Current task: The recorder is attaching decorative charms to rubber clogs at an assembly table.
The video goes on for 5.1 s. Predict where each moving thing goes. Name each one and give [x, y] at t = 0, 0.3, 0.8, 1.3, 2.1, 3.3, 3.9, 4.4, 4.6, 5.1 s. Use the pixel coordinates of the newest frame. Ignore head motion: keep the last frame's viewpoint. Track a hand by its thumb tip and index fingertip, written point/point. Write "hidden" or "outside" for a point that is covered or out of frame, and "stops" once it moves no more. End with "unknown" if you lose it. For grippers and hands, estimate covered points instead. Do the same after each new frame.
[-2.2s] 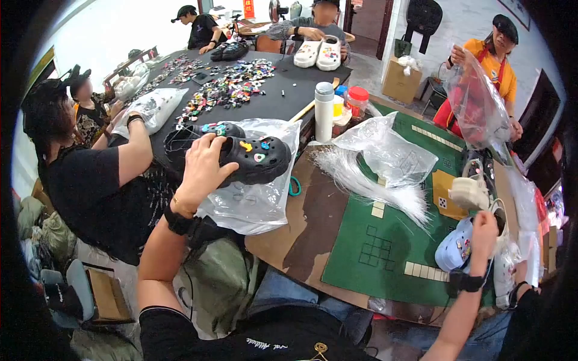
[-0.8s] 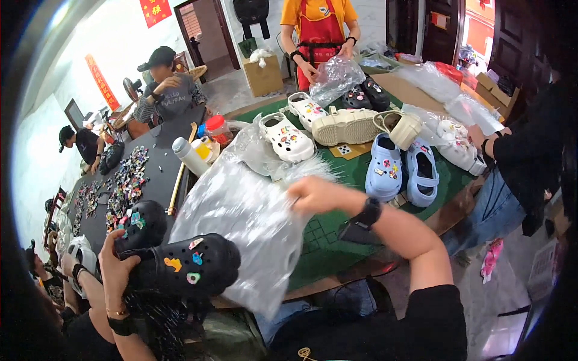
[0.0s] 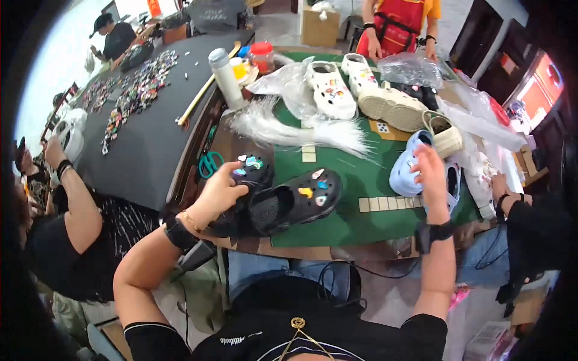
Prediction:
black clog with charms: [242, 188] [240, 193] [255, 185] [251, 171] [252, 176] [249, 181] stops
black clog with charms: [296, 202] [303, 209] [300, 193] [297, 186] stops
black clog with green charm: hidden hidden hidden hidden hidden [287, 115] [294, 116] [342, 116] [316, 110] [254, 107]
whitish plastic bag: hidden hidden hidden hidden hidden hidden hidden [333, 81] [308, 76] [259, 87]
left hand: [244, 189]/[238, 165] [209, 184]/[200, 168] [244, 208]/[234, 188] [267, 209]/[259, 166] [251, 241]/[250, 223] [260, 211]/[260, 192] [251, 211]/[255, 195] stops
right hand: [420, 154]/[418, 147] [334, 208]/[346, 182] [304, 195]/[308, 161] [295, 199]/[292, 177] [300, 245]/[301, 229] [307, 139]/[326, 107] [316, 133]/[322, 103] [362, 150]/[358, 121] [339, 144]/[330, 115] [244, 144]/[233, 120]

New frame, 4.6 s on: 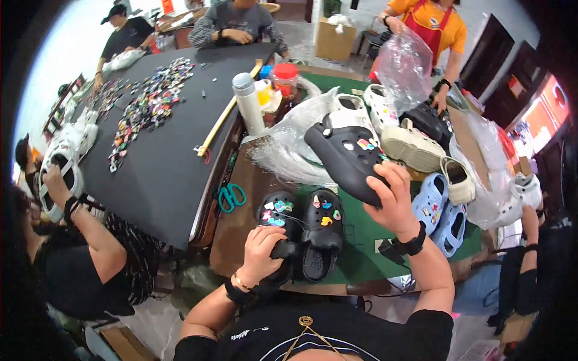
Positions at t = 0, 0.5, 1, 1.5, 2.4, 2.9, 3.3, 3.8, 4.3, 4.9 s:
black clog with charms: [277, 227] [276, 226] [277, 225] [279, 226] [273, 229] [276, 230] [289, 227] [293, 231] [297, 239] [297, 239]
black clog with charms: [322, 233] [322, 233] [322, 233] [322, 233] [322, 233] [322, 233] [333, 228] [335, 225] [336, 230] [336, 230]
black clog with green charm: [348, 160] [280, 141] [275, 153] stops
whitish plastic bag: [341, 120] [286, 119] [276, 119] stops
thin clear plastic tie: hidden hidden [347, 184] [353, 179] hidden hidden [327, 240] [322, 252] [317, 260] [319, 310]
left hand: [279, 252]/[283, 239] [277, 250]/[282, 238] [277, 251]/[281, 240] [278, 251]/[282, 240] [311, 251]/[306, 229] [293, 256]/[295, 233] [299, 247]/[303, 230] [302, 261]/[291, 232] [276, 244]/[291, 250] [294, 299]/[286, 309]
right hand: [368, 198]/[368, 178] [269, 183]/[260, 158] [346, 186]/[348, 186] [357, 180]/[357, 182] [413, 136]/[412, 138] [362, 232]/[363, 215] [349, 234]/[348, 224] [361, 251]/[361, 231] [345, 271]/[350, 264] [341, 296]/[343, 293]

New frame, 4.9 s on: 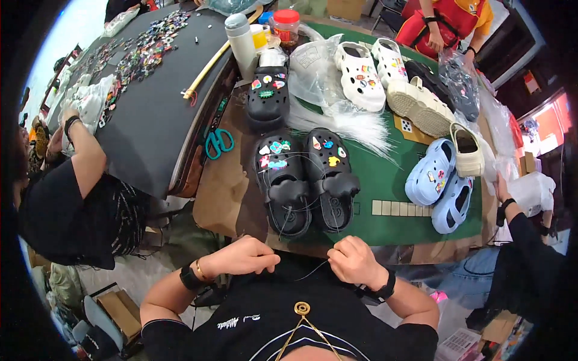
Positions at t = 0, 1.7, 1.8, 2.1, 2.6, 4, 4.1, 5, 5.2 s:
thin clear plastic tie: [305, 273] [307, 155] [308, 155] [310, 155] [307, 152] [315, 146] [318, 146] stops
left hand: [278, 259]/[269, 269] [245, 143]/[256, 143] [248, 137]/[260, 137] [294, 139]/[302, 151] [301, 151]/[305, 163] [312, 151]/[309, 147] stops
right hand: [331, 260]/[333, 256] [366, 146]/[363, 141] [366, 141]/[364, 136] [330, 142]/[325, 137] [314, 152]/[313, 151] [321, 151]/[321, 153] [321, 148]/[323, 148] [323, 140]/[324, 146] [323, 144]/[323, 146]

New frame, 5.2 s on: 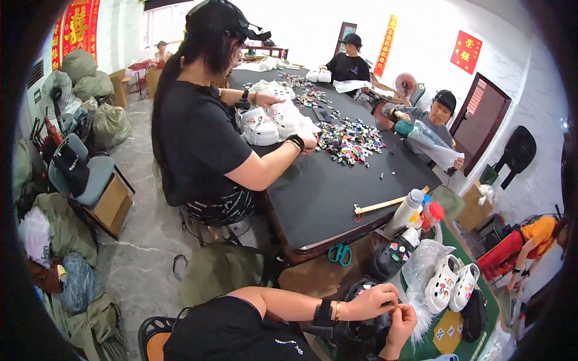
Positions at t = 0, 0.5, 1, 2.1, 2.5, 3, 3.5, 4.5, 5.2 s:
black clog with charms: [356, 296] [356, 296] [356, 296] [389, 331] [462, 358] [461, 333] stops
black clog with charms: [372, 329] [372, 329] [372, 329] [415, 349] outside outside stops
black clog with green charm: [392, 255] [392, 255] [392, 255] [392, 255] [392, 255] [392, 255] [386, 259] [354, 320] [356, 315]
whitish plastic bag: [410, 237] [410, 237] [410, 237] [410, 237] [410, 237] [410, 237] [409, 237] [378, 288] [383, 286]
left hand: [393, 307]/[392, 302] [389, 314]/[388, 311] [381, 295]/[384, 287] [333, 290]/[337, 286] [336, 293]/[340, 288] [334, 295]/[338, 290] [336, 296]/[341, 291] [346, 310]/[357, 295] [347, 314]/[367, 295]
right hand: [397, 308]/[396, 309] [393, 314]/[392, 317] [410, 330]/[412, 328] [400, 352]/[417, 344] outside [403, 281]/[416, 271] [385, 253]/[403, 243] [453, 300]/[460, 295] [473, 335]/[484, 326]

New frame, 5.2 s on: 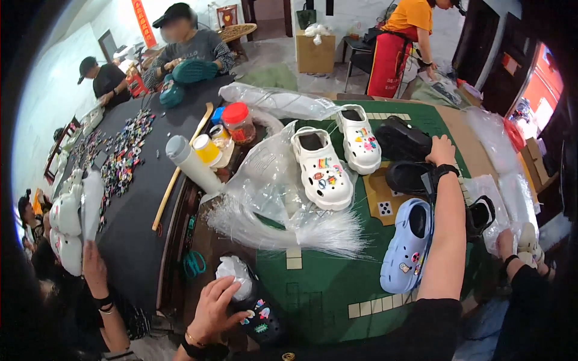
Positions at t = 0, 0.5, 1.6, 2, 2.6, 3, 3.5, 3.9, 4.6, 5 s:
black clog with green charm: [253, 311] [253, 309] [262, 324] [218, 335] [238, 336] [252, 328] [257, 326] [270, 321] [277, 306] [288, 308]
black clog with green charm: [404, 140] [404, 139] [244, 276] [255, 291] [253, 299] [253, 299] [253, 298] [251, 289] [234, 292] [240, 301]
whitish plastic bag: [234, 273] [227, 282] [230, 310] [190, 307] [205, 319] [227, 302] [504, 189] hidden hidden hidden
left hand: [248, 314]/[238, 286] [254, 314]/[245, 297] [233, 317]/[228, 312] [203, 314]/[195, 313] [227, 323]/[188, 292] [217, 319]/[192, 297] [228, 304]/[241, 282] [239, 299]/[242, 294] [262, 312]/[243, 303] [270, 328]/[252, 317]
right hand: [431, 160]/[435, 141] [431, 161]/[432, 130] [294, 299]/[273, 287] [285, 324]/[275, 316] [227, 326]/[219, 322] [263, 305]/[276, 299] [489, 230]/[482, 220] [347, 296]/[346, 289] [326, 256]/[331, 255] [353, 277]/[356, 278]

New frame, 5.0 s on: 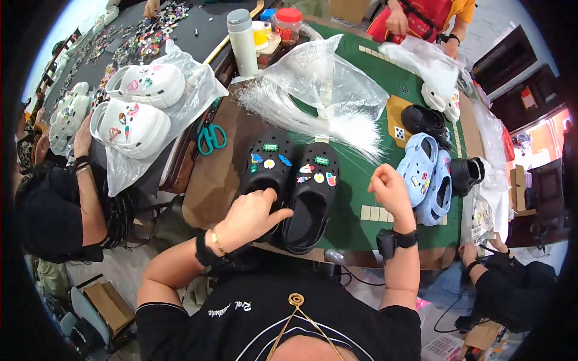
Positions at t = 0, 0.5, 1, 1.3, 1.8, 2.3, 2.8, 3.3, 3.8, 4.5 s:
black clog with green charm: [311, 196] [312, 195] [308, 188] [310, 188] [310, 189] [311, 187] [311, 187] [311, 187] [311, 187] [312, 178]
thin clear plastic tie: hidden hidden hidden [345, 149] [378, 155] [276, 234] [278, 263] [285, 241] [297, 226] [273, 215]
left hand: [289, 217]/[268, 204] [288, 243]/[304, 224] [291, 222]/[283, 213] [295, 216]/[285, 206] [294, 214]/[291, 197] [227, 210]/[243, 211] [253, 249]/[248, 264] [253, 233]/[257, 250] [269, 216]/[277, 222] [267, 217]/[264, 225]
right hand: [372, 178]/[374, 180] [336, 178]/[336, 167] [334, 166]/[334, 156] [350, 153]/[348, 154] [392, 156]/[388, 155] [322, 245]/[315, 240] [309, 247]/[304, 241] [317, 227]/[311, 221] [329, 223]/[325, 213] [278, 213]/[274, 193]

